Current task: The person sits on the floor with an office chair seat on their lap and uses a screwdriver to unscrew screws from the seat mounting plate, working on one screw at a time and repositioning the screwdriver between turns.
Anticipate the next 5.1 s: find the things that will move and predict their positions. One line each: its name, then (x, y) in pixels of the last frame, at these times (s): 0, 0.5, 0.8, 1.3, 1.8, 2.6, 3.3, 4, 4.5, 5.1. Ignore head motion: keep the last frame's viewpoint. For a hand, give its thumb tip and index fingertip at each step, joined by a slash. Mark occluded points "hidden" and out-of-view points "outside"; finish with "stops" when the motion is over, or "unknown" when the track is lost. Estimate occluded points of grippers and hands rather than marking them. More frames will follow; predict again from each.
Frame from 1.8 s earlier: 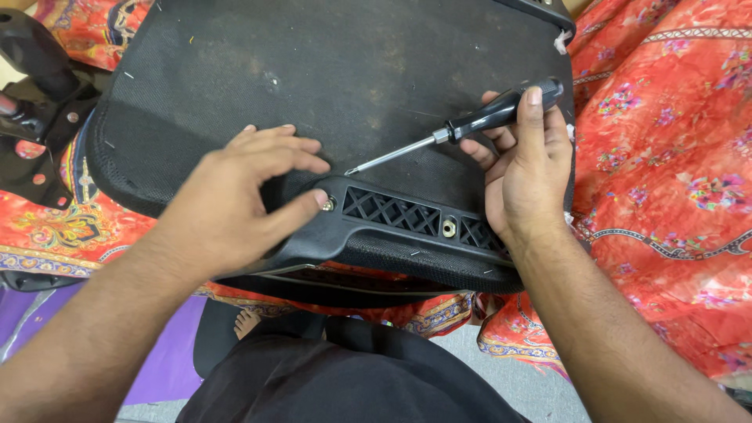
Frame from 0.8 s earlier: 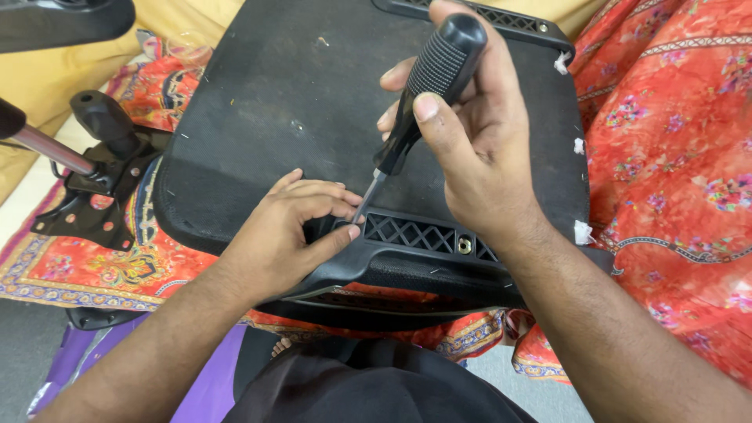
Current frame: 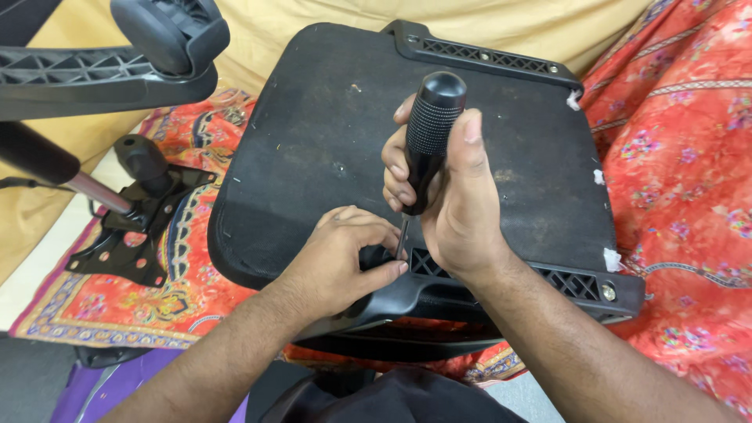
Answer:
black-handled screwdriver: (424, 165) (410, 163) (394, 165) (382, 172) (407, 165) (412, 163) (429, 165) (411, 162) (416, 165) (417, 168)
right hand: (488, 106)/(402, 122) (390, 139)/(392, 131) (354, 135)/(371, 147) (430, 103)/(363, 154) (453, 75)/(388, 137) (458, 72)/(392, 130) (481, 63)/(411, 141) (447, 61)/(390, 121) (472, 65)/(394, 155) (474, 81)/(405, 149)

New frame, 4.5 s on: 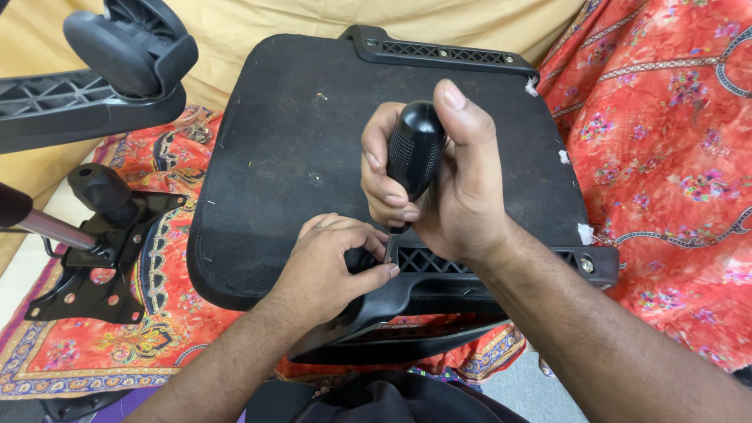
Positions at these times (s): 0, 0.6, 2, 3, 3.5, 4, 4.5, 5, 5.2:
left hand: (392, 273)/(379, 264) (392, 273)/(377, 262) (391, 282)/(399, 250) (392, 278)/(397, 260) stops
right hand: (454, 77)/(386, 168) (455, 91)/(394, 161) (444, 81)/(389, 150) (431, 82)/(382, 141) (448, 85)/(389, 166) (442, 86)/(387, 148) (428, 78)/(379, 138) (429, 87)/(375, 154) (433, 94)/(381, 141)

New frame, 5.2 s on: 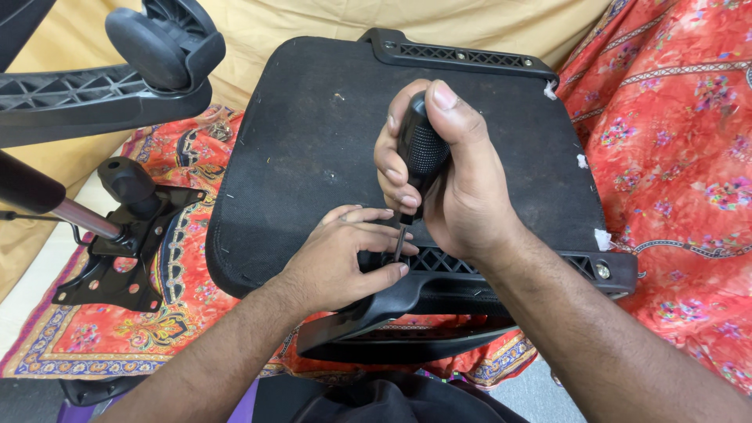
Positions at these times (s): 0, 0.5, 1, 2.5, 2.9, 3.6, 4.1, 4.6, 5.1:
black-handled screwdriver: (421, 168) (431, 169) (432, 170) (432, 177) (428, 177) (418, 183) (412, 186) (419, 185) (423, 187)
left hand: (404, 275)/(410, 253) (407, 281)/(411, 252) (405, 281)/(411, 248) (413, 291)/(414, 246) stops
right hand: (450, 87)/(398, 132) (477, 80)/(418, 127) (467, 71)/(419, 119) (496, 85)/(428, 123) (492, 79)/(417, 140) (462, 95)/(401, 147) (447, 111)/(407, 130) (461, 108)/(412, 128) (466, 110)/(415, 130)

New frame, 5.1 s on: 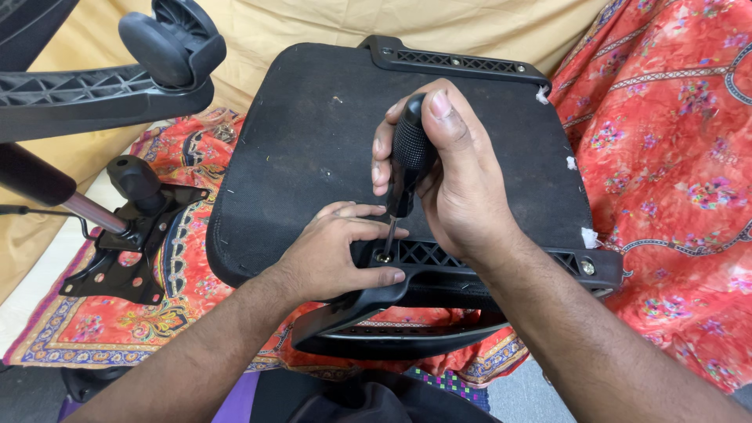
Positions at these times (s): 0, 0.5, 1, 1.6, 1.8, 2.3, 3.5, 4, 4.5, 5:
black-handled screwdriver: (407, 172) (405, 171) (406, 173) (402, 168) (406, 167) (388, 168) (402, 173) (409, 174) (417, 178) (399, 176)
right hand: (444, 96)/(400, 119) (447, 96)/(393, 121) (439, 101)/(393, 136) (433, 86)/(401, 120) (438, 91)/(396, 133) (409, 92)/(388, 124) (432, 102)/(389, 138) (448, 97)/(391, 145) (453, 97)/(402, 161) (427, 92)/(382, 135)

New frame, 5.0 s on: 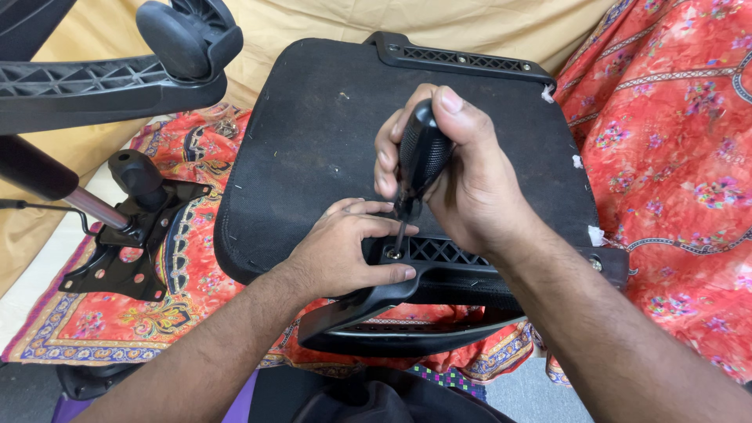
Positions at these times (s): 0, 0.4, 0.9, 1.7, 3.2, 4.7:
right hand: (450, 87)/(401, 130) (464, 85)/(411, 146) (442, 97)/(415, 138) (456, 83)/(404, 128) (433, 94)/(390, 135) (460, 94)/(413, 124)

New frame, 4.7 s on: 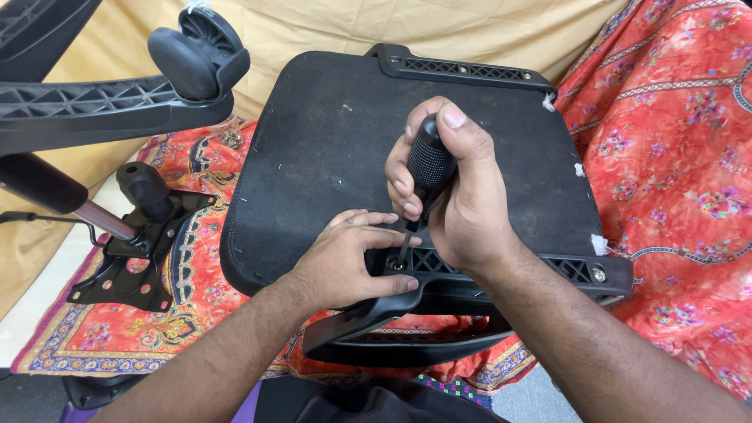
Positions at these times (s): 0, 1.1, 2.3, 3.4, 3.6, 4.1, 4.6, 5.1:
black-handled screwdriver: (427, 182) (428, 183) (435, 181) (434, 182) (439, 181) (440, 182) (427, 184) (411, 188)
metal screw: (398, 266) (399, 266) (410, 264) (410, 263) (411, 262) (416, 263) (408, 266) (397, 269)
right hand: (458, 109)/(413, 138) (462, 109)/(412, 155) (478, 106)/(421, 142) (468, 105)/(417, 144) (484, 107)/(427, 137) (476, 108)/(432, 146) (449, 110)/(410, 147) (426, 109)/(403, 148)

